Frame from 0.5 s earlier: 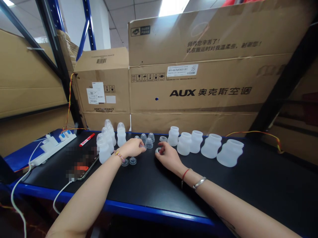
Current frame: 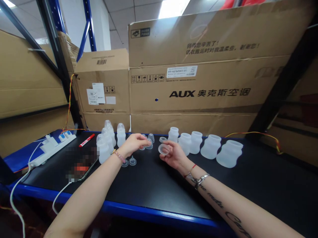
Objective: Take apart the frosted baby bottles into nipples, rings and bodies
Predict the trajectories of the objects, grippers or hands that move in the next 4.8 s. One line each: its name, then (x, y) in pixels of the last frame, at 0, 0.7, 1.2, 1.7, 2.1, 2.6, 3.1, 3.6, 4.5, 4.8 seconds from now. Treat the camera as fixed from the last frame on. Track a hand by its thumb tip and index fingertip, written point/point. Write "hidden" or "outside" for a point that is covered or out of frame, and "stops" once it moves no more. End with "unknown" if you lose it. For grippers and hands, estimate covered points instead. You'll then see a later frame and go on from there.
clear silicone nipple: (149, 144) (159, 153) (159, 155) (152, 148) (150, 148) (151, 147) (150, 146) (150, 145) (153, 149) (153, 146)
translucent screw ring: (163, 149) (161, 157) (159, 158) (153, 150) (151, 149) (151, 149) (150, 148) (150, 146) (153, 150) (153, 147)
left hand: (154, 144)/(148, 143) (162, 152)/(160, 153) (162, 152)/(158, 153) (154, 144)/(151, 146) (153, 140)/(151, 140) (152, 138)/(156, 142) (151, 136)/(155, 140) (152, 138)/(150, 142) (156, 143)/(157, 146) (151, 143)/(156, 143)
right hand: (163, 142)/(169, 146) (157, 146)/(161, 149) (155, 147)/(156, 149) (156, 141)/(157, 145) (151, 143)/(149, 148) (153, 142)/(152, 147) (152, 144)/(152, 148) stops

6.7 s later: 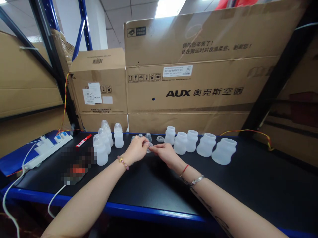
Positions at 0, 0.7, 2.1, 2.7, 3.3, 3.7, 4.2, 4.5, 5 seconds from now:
right hand: (148, 147)/(149, 151) (151, 148)/(151, 154) (151, 147)/(150, 152) (149, 146)/(148, 151) (148, 144)/(149, 148) (152, 148)/(152, 153) (154, 149)/(153, 153) (149, 148)/(149, 152) (151, 143)/(155, 149)

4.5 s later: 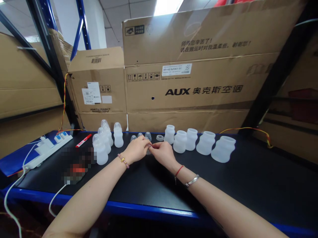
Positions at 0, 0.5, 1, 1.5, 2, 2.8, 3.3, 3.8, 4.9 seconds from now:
frosted bottle body: (180, 141) (180, 141) (180, 141) (176, 141) (162, 145) (148, 150) stops
clear silicone nipple: (149, 148) (147, 142) (137, 135) (138, 134) (140, 136) (148, 133) (149, 135) stops
translucent screw ring: (149, 149) (147, 143) (137, 136) (138, 136) (140, 137) (148, 138) (149, 140) stops
left hand: (147, 145)/(151, 146) (145, 140)/(147, 141) (138, 133)/(138, 132) (139, 132)/(138, 132) (142, 133)/(136, 131) (147, 142)/(148, 136) (155, 144)/(151, 131) (156, 141)/(153, 131) (155, 143)/(147, 126)
right hand: (149, 147)/(149, 151) (150, 142)/(155, 147) (166, 135)/(192, 126) (169, 138)/(186, 128) (156, 142)/(159, 138) (142, 152)/(144, 148) (142, 152)/(144, 148) (142, 153)/(142, 145) (142, 154)/(142, 145)

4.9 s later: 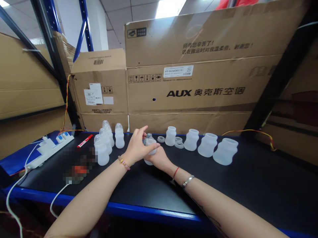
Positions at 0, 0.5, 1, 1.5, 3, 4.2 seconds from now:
left hand: (157, 145)/(148, 127) (157, 146)/(148, 126) (158, 146)/(149, 127) (157, 147)/(152, 130) (154, 134)/(153, 125) (158, 141)/(157, 132)

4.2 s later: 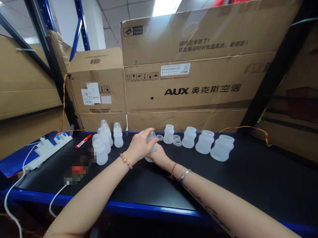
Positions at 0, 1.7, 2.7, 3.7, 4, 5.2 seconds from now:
frosted bottle body: (151, 150) (151, 150) (128, 139) (122, 142) stops
translucent screw ring: (152, 142) (151, 142) (128, 129) (122, 133) stops
clear dome cap: (151, 137) (151, 137) (127, 123) (122, 129) stops
translucent screw ring: (159, 138) (159, 138) (159, 138) (159, 138) (159, 138) (160, 151)
left hand: (156, 139)/(155, 130) (156, 144)/(153, 129) (131, 129)/(124, 117) (138, 134)/(138, 125) (144, 155)/(145, 147) (128, 158)/(131, 158)

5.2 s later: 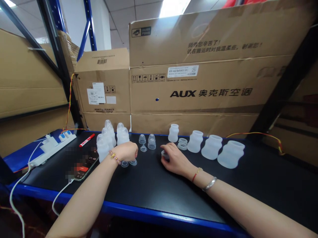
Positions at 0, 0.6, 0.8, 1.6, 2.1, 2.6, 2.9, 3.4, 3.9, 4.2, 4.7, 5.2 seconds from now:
translucent screw ring: (164, 154) (160, 159) (160, 159) (161, 144) (156, 149) (158, 148) (158, 149) (152, 147) (150, 152) (151, 153) (152, 152) (149, 152)
clear silicone nipple: (133, 161) (155, 149) (152, 145) (152, 143) (155, 146) (158, 146) (158, 147) (152, 145) (150, 151) (151, 152) (152, 151) (149, 151)
left hand: (132, 159)/(135, 160) (156, 146)/(154, 147) (155, 141)/(153, 145) (153, 134)/(154, 142) (159, 139)/(152, 143) (155, 143)/(156, 143) (154, 146)/(155, 146) (149, 145)/(148, 140) (151, 150)/(152, 149) (151, 150)/(154, 152) (150, 153)/(153, 151) (148, 148)/(149, 150)
right hand: (163, 157)/(159, 151) (161, 156)/(162, 149) (154, 161)/(159, 148) (159, 137)/(159, 145) (156, 139)/(157, 149) (158, 139)/(157, 149) (157, 140)/(158, 150) (155, 142)/(153, 151) (149, 148)/(152, 153) (148, 149)/(152, 154) (149, 153)/(151, 156) (147, 149)/(149, 152)

